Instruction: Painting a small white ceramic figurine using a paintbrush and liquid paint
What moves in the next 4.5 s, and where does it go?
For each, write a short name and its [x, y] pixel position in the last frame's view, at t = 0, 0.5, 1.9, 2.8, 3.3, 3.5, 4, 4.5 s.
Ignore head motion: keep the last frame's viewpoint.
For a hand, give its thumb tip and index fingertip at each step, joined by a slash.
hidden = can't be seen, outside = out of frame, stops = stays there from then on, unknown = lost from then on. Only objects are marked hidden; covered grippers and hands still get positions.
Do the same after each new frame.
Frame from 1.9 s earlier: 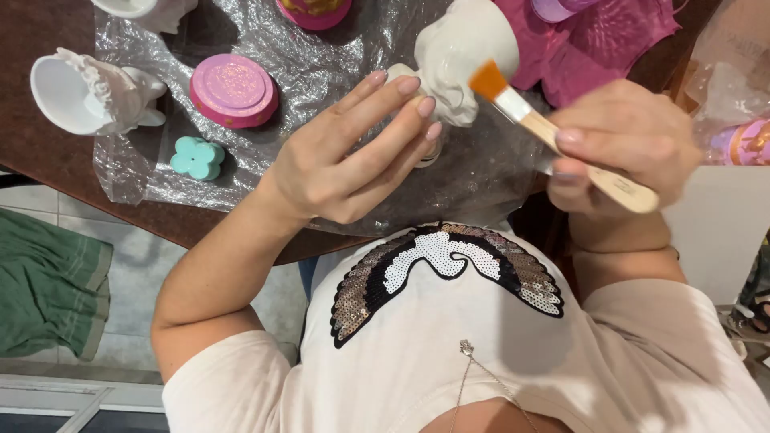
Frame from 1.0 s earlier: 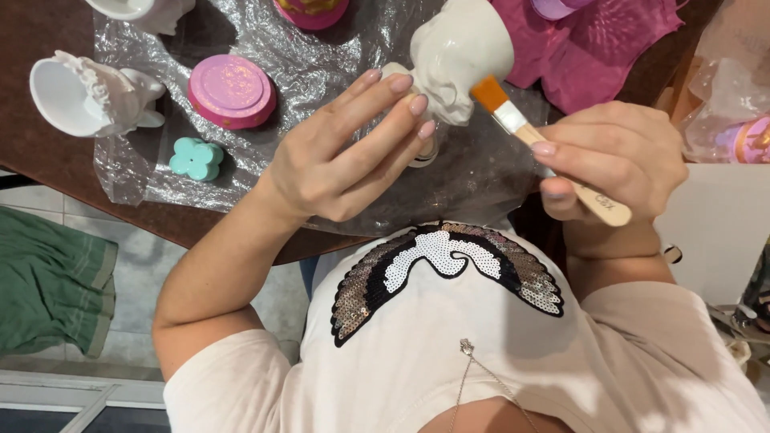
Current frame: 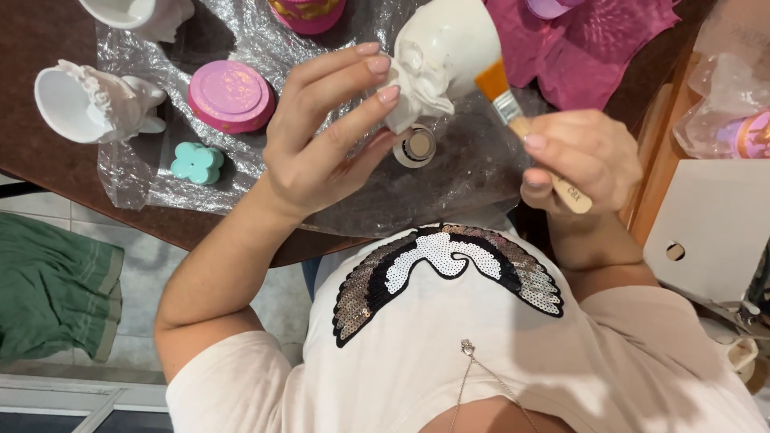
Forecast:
white ceramic girl figurine planter: [438, 59] [433, 55] [426, 53] [423, 42] [413, 43] [417, 45] [410, 42] [412, 36]
flat paintbrush with wooden handle: [532, 138] [505, 145] [491, 150] [455, 139] [479, 158] [548, 132] [457, 145] [477, 113]
left hand: [405, 121]/[392, 90] [391, 122]/[388, 87] [398, 111]/[404, 99] [396, 114]/[410, 91] [396, 108]/[404, 89] [398, 101]/[398, 86] [397, 102]/[399, 82] [392, 108]/[406, 89]
right hand: [531, 171]/[531, 141] [503, 180]/[497, 145] [484, 184]/[481, 148] [434, 178]/[443, 140] [448, 197]/[464, 154] [572, 142]/[532, 107] [454, 173]/[440, 136] [485, 121]/[458, 97]

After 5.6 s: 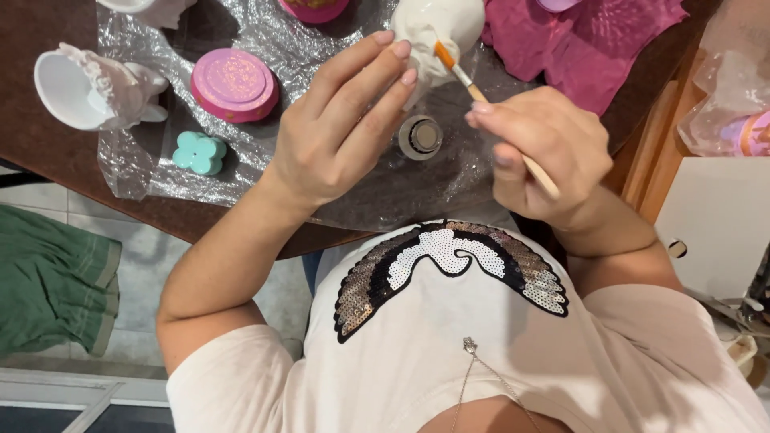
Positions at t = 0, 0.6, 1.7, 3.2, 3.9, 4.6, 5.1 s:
white ceramic girl figurine planter: [432, 32] [432, 36] [416, 29] [435, 36] [426, 25] [427, 31] [424, 40]
flat paintbrush with wooden handle: [494, 119] [469, 125] [504, 130] [537, 103] [555, 117] [540, 134] [522, 143]
left hand: [406, 97]/[410, 71] [406, 103]/[390, 77] [401, 85]/[365, 55] [400, 120]/[340, 86] [391, 99]/[353, 103] [393, 105]/[351, 109] [393, 116]/[315, 80]
right hand: [502, 151]/[481, 112] [477, 158]/[457, 123] [513, 155]/[496, 122] [561, 114]/[530, 93] [575, 111]/[536, 105] [553, 138]/[515, 128] [536, 165]/[516, 139]

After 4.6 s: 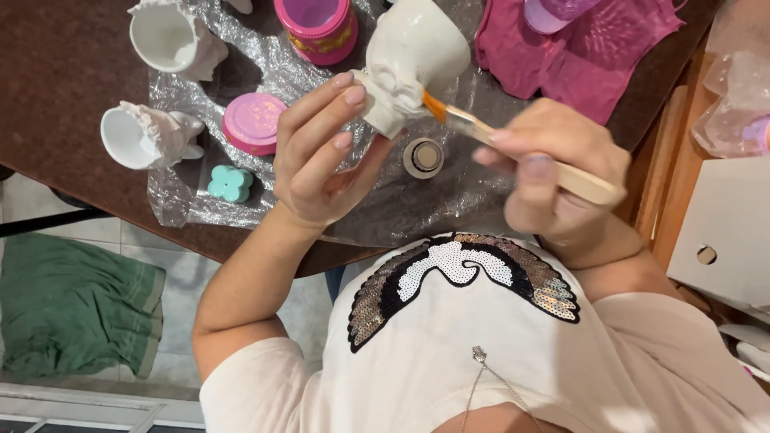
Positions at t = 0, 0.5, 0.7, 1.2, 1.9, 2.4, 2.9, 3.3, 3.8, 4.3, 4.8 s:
white ceramic girl figurine planter: [409, 65] [406, 73] [410, 76] [412, 75] [415, 70] [409, 61] [402, 63] [401, 57] [403, 53] [403, 64] [373, 104]
flat paintbrush with wooden handle: [521, 147] [504, 156] [491, 155] [491, 154] [513, 168] [455, 152] [468, 173] [467, 158] [439, 142] [604, 156] [599, 139]
left hand: [388, 130]/[344, 136] [388, 140]/[312, 115] [384, 146]/[307, 109] [385, 141]/[304, 97] [383, 131]/[344, 72] [393, 125]/[342, 75] [393, 123]/[341, 76] [377, 117]/[328, 64] [378, 112]/[334, 63] [352, 99]/[353, 64] [334, 155]/[345, 135]
right hand: [531, 149]/[498, 142] [518, 175]/[499, 152] [500, 167]/[477, 152] [505, 176]/[484, 148] [503, 178]/[494, 147] [448, 152]/[440, 142] [461, 175]/[456, 155] [459, 160]/[466, 144] [431, 148]/[431, 127] [603, 181]/[626, 165] [608, 156]/[620, 131]

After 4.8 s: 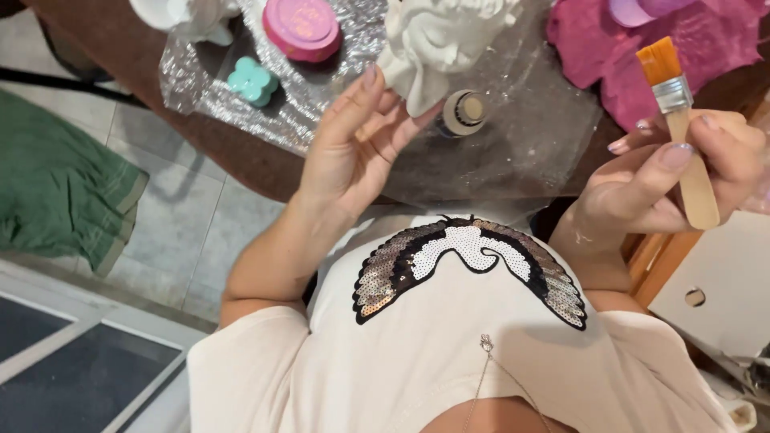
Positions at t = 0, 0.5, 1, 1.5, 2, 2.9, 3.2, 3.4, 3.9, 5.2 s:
white ceramic girl figurine planter: [440, 38] [428, 113] [442, 204] [403, 91] [409, 87] [403, 87] [408, 90] [423, 99] [421, 105] [391, 85]
flat paintbrush with wooden handle: [680, 132] [635, 131] [631, 127] [603, 117] [514, 103] [572, 88] [522, 136] [537, 137] [542, 170] [450, 181]
left hand: [382, 85]/[397, 67] [388, 163]/[407, 107] [390, 210]/[411, 151] [376, 151]/[397, 110] [387, 133]/[402, 114] [388, 136]/[396, 118] [386, 139]/[409, 123] [392, 152]/[415, 131] [389, 160]/[415, 128] [381, 138]/[376, 104]
right hand: [686, 151]/[704, 128] [640, 132]/[641, 116] [636, 127]/[636, 112] [597, 114]/[570, 103] [499, 98]/[492, 102] [593, 83]/[578, 79] [520, 129]/[508, 122] [534, 126]/[517, 125] [532, 160]/[517, 153] [441, 194]/[438, 177]

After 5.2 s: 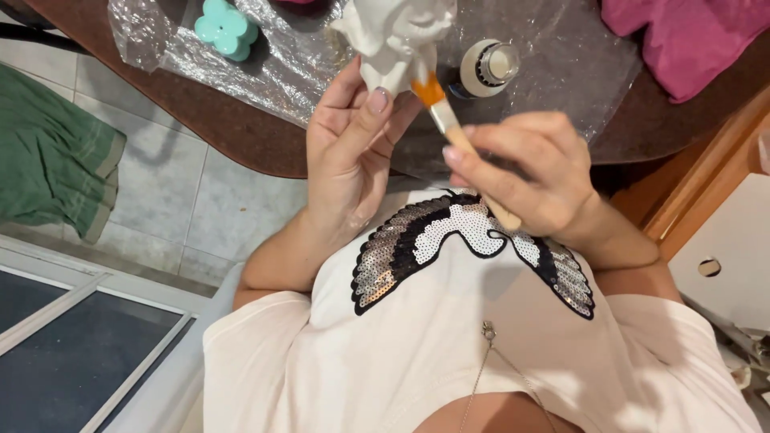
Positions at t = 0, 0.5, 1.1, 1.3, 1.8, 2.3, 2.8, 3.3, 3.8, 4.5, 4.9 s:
white ceramic girl figurine planter: [396, 29] [390, 34] [382, 28] [377, 28] [383, 27] [387, 27] [390, 18] outside outside outside outside
flat paintbrush with wooden handle: [464, 152] [476, 156] [450, 145] [430, 133] [435, 133] [437, 135] [505, 134] [506, 128] [534, 90] [538, 82] [511, 101]
left hand: [383, 98]/[375, 53] [379, 97]/[373, 62] [381, 88]/[370, 57] [381, 88]/[360, 54] [387, 91]/[360, 54] [387, 93]/[364, 54] [381, 96]/[371, 61] [424, 76]/[422, 50] [429, 56]/[417, 20] [419, 60]/[414, 22] [418, 53]/[415, 20]
right hand: [453, 167]/[451, 147] [472, 176]/[463, 151] [440, 155]/[440, 142] [415, 146]/[418, 130] [419, 143]/[421, 129] [419, 149]/[428, 136] [495, 134]/[495, 125] [479, 127]/[472, 104] [498, 94]/[487, 68] [505, 80]/[496, 51] [479, 99]/[473, 79]

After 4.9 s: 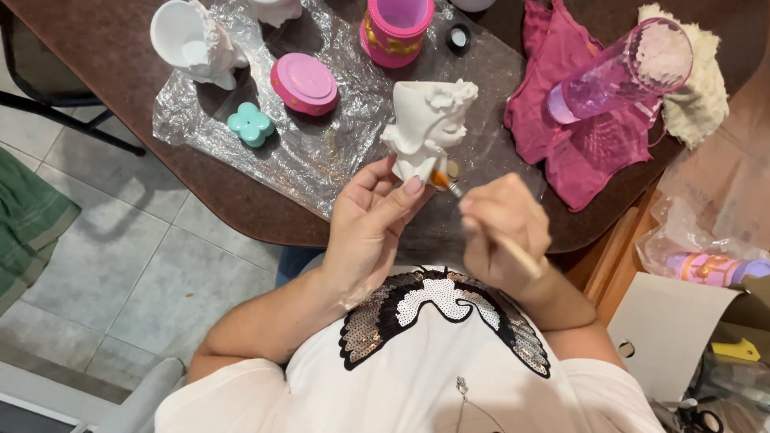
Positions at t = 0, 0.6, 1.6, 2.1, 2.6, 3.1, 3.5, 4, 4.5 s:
white ceramic girl figurine planter: [427, 126] [425, 124] [410, 120] [411, 124] [413, 126] [412, 125] [411, 127] [414, 126] [420, 131]
flat paintbrush with wooden handle: [485, 224] [486, 224] [459, 227] [456, 225] [496, 195] [475, 207] [469, 208] [473, 204] [482, 208]
left hand: [416, 184]/[409, 160] [409, 172]/[415, 164] [399, 166]/[406, 164] [403, 170]/[405, 167] [407, 192]/[376, 162] [405, 191]/[376, 159] [405, 195]/[373, 162] [409, 199]/[368, 157] [412, 205]/[374, 164]
right hand: [465, 220]/[459, 207] [461, 218]/[469, 207] [430, 226]/[431, 211] [434, 222]/[434, 207] [475, 187]/[471, 183] [455, 202]/[457, 196] [448, 202]/[447, 198] [448, 199]/[446, 195] [457, 211]/[451, 208]

